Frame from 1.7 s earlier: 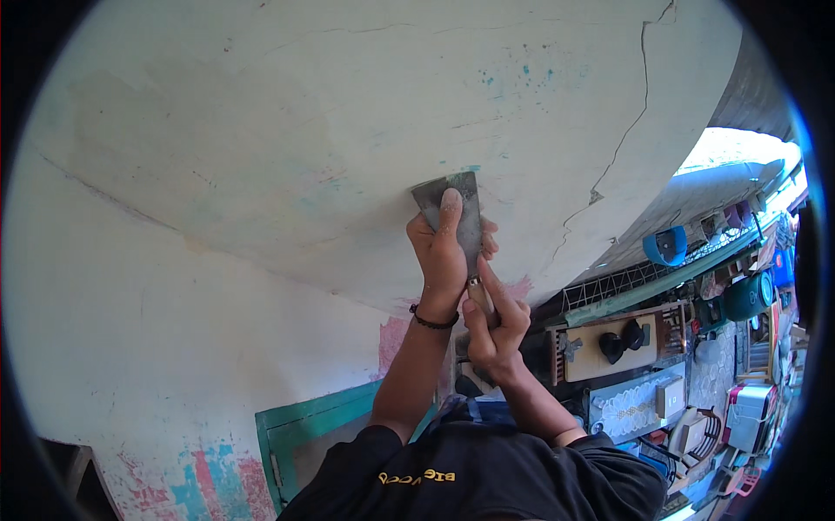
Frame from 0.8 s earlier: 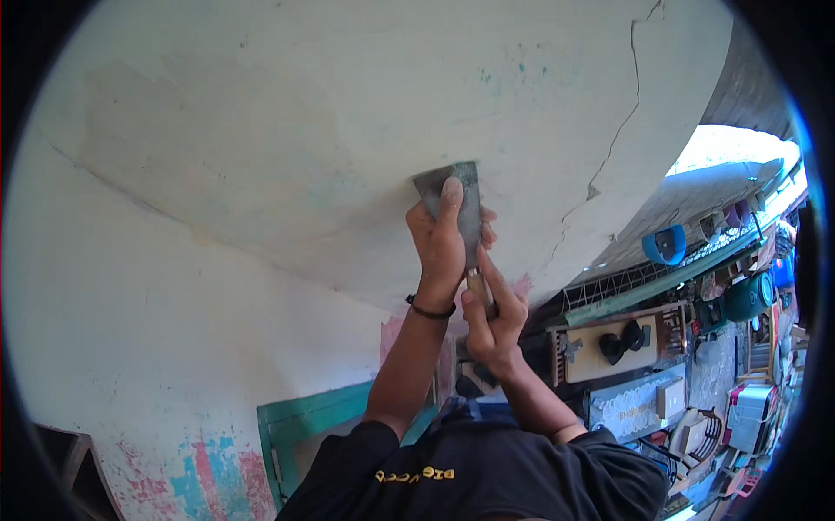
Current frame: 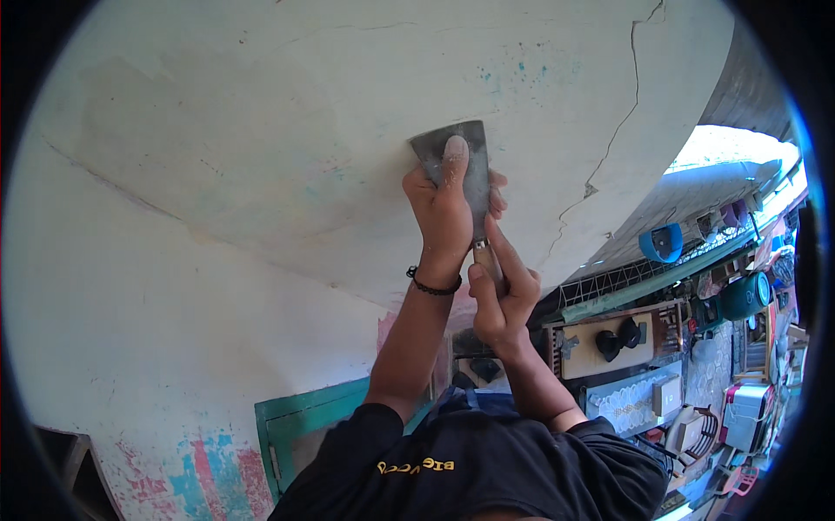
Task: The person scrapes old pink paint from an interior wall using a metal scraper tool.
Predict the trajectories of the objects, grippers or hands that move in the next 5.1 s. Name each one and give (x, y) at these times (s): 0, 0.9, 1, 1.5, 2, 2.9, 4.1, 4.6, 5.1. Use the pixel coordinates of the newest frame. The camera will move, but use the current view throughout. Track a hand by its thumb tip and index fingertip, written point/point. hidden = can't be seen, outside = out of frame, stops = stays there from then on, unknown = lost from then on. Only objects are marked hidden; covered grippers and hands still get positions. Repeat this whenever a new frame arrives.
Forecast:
metal scraper with wooden handle: (474, 202) (477, 218) (481, 211) (473, 241) (467, 227) (466, 237) (466, 233) (473, 226) (464, 237)
left hand: (455, 145)/(478, 170) (460, 166)/(482, 190) (464, 160)/(486, 188) (459, 192)/(478, 216) (449, 169)/(471, 194) (452, 183)/(472, 206) (446, 176)/(471, 192) (449, 176)/(473, 193) (443, 181)/(468, 190)
right hand: (481, 271)/(490, 225) (486, 280)/(496, 236) (488, 279)/(498, 235) (478, 302)/(487, 260) (477, 285)/(485, 242) (470, 295)/(480, 253) (476, 287)/(483, 243) (482, 295)/(487, 244) (467, 294)/(477, 249)

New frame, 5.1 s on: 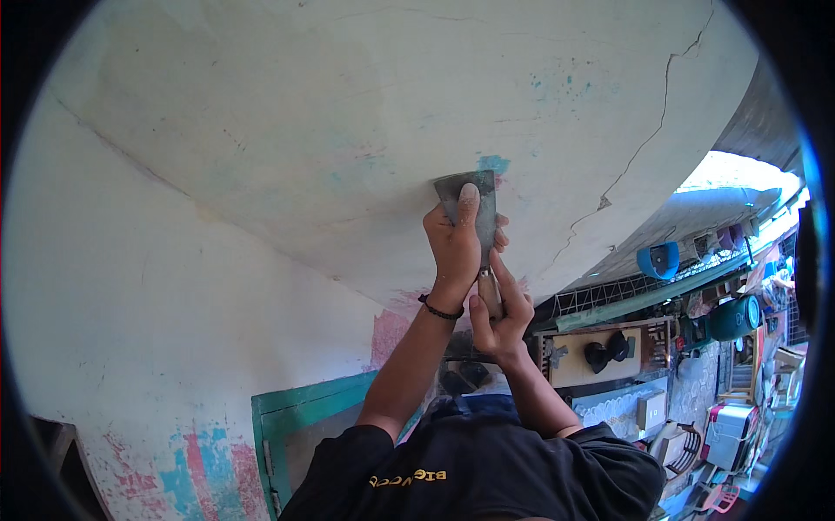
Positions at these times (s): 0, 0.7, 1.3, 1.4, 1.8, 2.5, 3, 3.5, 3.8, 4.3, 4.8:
metal scraper with wooden handle: (484, 238) (468, 214) (473, 239) (470, 223) (473, 242) (479, 231) (477, 245) (476, 241) (485, 240) (494, 230) (492, 234)
left hand: (470, 180)/(491, 192) (449, 158)/(472, 175) (458, 181)/(477, 202) (456, 167)/(475, 189) (461, 188)/(480, 205) (466, 178)/(486, 197) (464, 193)/(478, 216) (467, 187)/(485, 203) (474, 184)/(490, 202) (484, 175)/(497, 199) (481, 179)/(496, 201)
right hand: (481, 296)/(495, 251) (474, 279)/(485, 233) (475, 291)/(486, 250) (474, 284)/(485, 240) (476, 301)/(487, 258) (482, 294)/(493, 251) (478, 303)/(488, 262) (478, 296)/(490, 255) (485, 290)/(498, 250) (492, 293)/(504, 248) (490, 297)/(502, 252)

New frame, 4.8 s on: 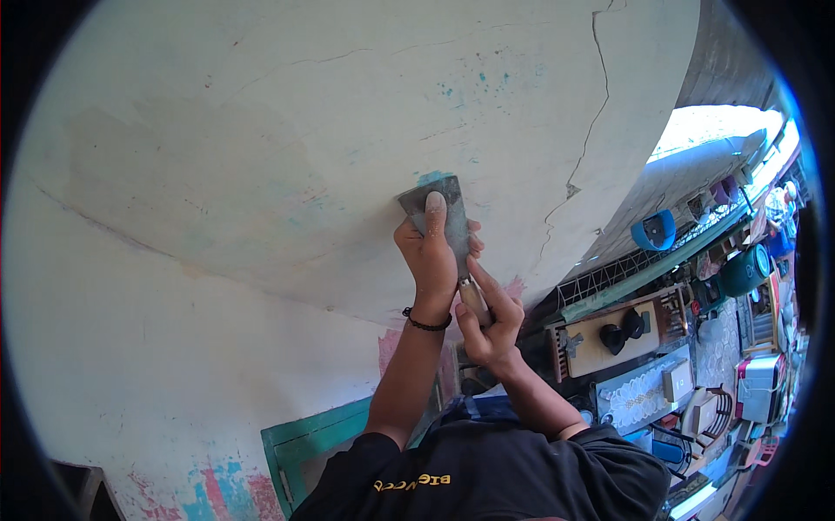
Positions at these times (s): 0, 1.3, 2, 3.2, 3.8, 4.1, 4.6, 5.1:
metal scraper with wooden handle: (457, 246) (461, 258) (483, 291) (532, 270) (513, 266) (507, 266) (521, 264) (475, 239)
left hand: (434, 194)/(455, 213) (440, 210)/(460, 227) (450, 276)/(467, 284) (440, 320)/(440, 324) (436, 321)/(441, 321) (436, 320)/(439, 321) (436, 316)/(435, 312) (374, 210)/(349, 178)
right hand: (468, 308)/(472, 261) (477, 312)/(477, 270) (501, 327)/(502, 301) (539, 266)/(548, 250) (526, 265)/(535, 243) (520, 263)/(530, 241) (523, 253)/(532, 243) (482, 203)/(503, 242)

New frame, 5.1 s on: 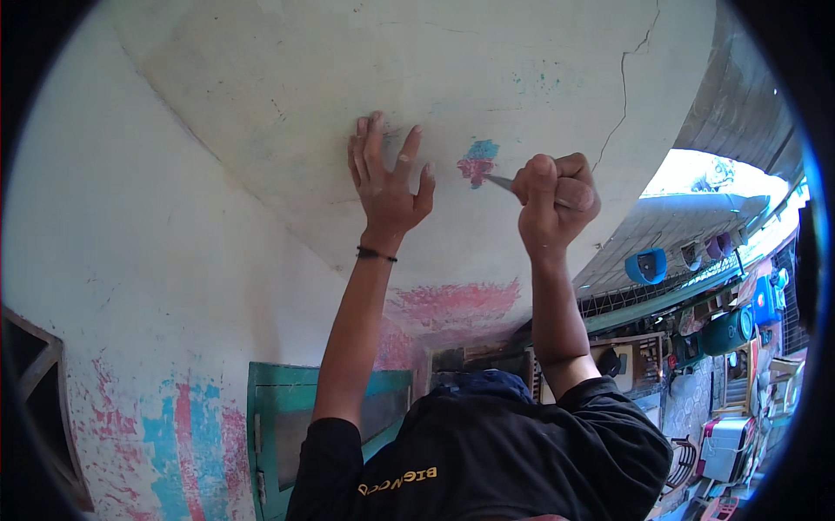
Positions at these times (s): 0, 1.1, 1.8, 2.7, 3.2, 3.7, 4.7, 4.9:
metal scraper with wooden handle: (519, 189) (497, 183) (506, 187) (497, 194) (506, 192) (511, 190) (506, 195) (514, 189)
right hand: (531, 160)/(539, 197) (508, 183)/(531, 211) (520, 181)/(535, 219) (514, 181)/(525, 208) (529, 181)/(535, 215) (534, 181)/(534, 215) (524, 186)/(533, 216) (552, 188)/(545, 217)

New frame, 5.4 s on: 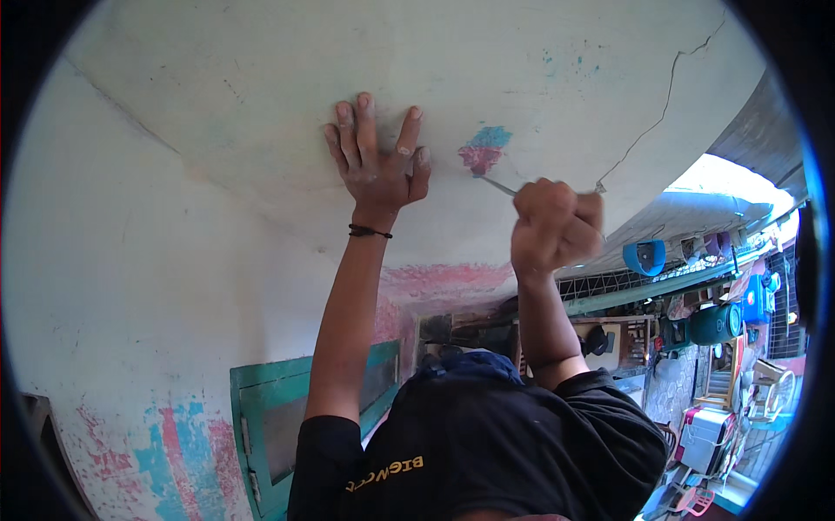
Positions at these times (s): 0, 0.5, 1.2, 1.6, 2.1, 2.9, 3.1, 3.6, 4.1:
right hand: (558, 190)/(553, 225) (574, 198)/(569, 232) (569, 188)/(549, 228) (561, 187)/(553, 229) (540, 187)/(544, 229) (556, 179)/(543, 225) (524, 187)/(534, 224) (534, 187)/(541, 218) (525, 190)/(533, 214)

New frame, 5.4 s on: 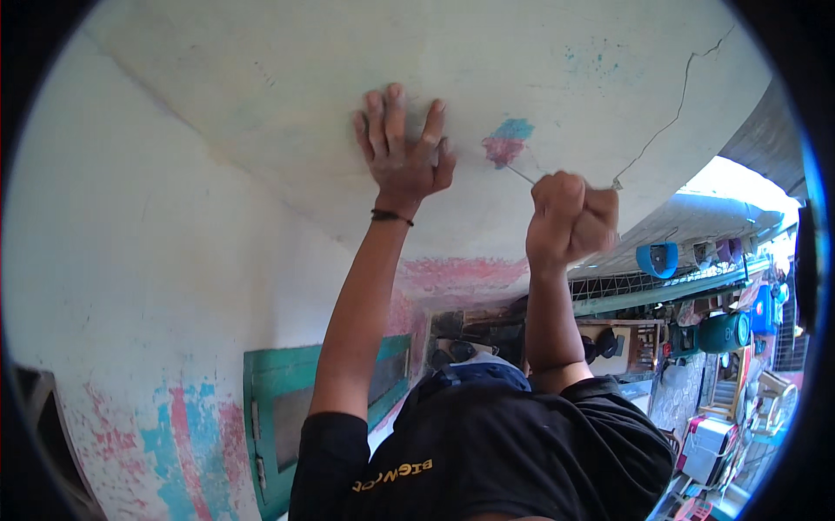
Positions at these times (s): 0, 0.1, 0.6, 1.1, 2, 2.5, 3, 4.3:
metal scraper with wooden handle: (532, 182) (508, 189) (568, 270) (498, 275) (483, 227) (486, 230) (486, 221) (478, 211)
left hand: (448, 139)/(444, 99) (449, 138)/(442, 98) (493, 324)/(490, 311) (488, 252)/(499, 253) (485, 212)/(494, 220) (492, 207)/(500, 218) (487, 205)/(497, 215) (473, 196)/(484, 207)
right hand: (554, 167)/(547, 204) (518, 154)/(526, 187) (571, 252)/(581, 255) (510, 302)/(513, 297) (486, 233)/(475, 269) (492, 235)/(480, 255) (487, 228)/(477, 257) (478, 220)/(474, 248)

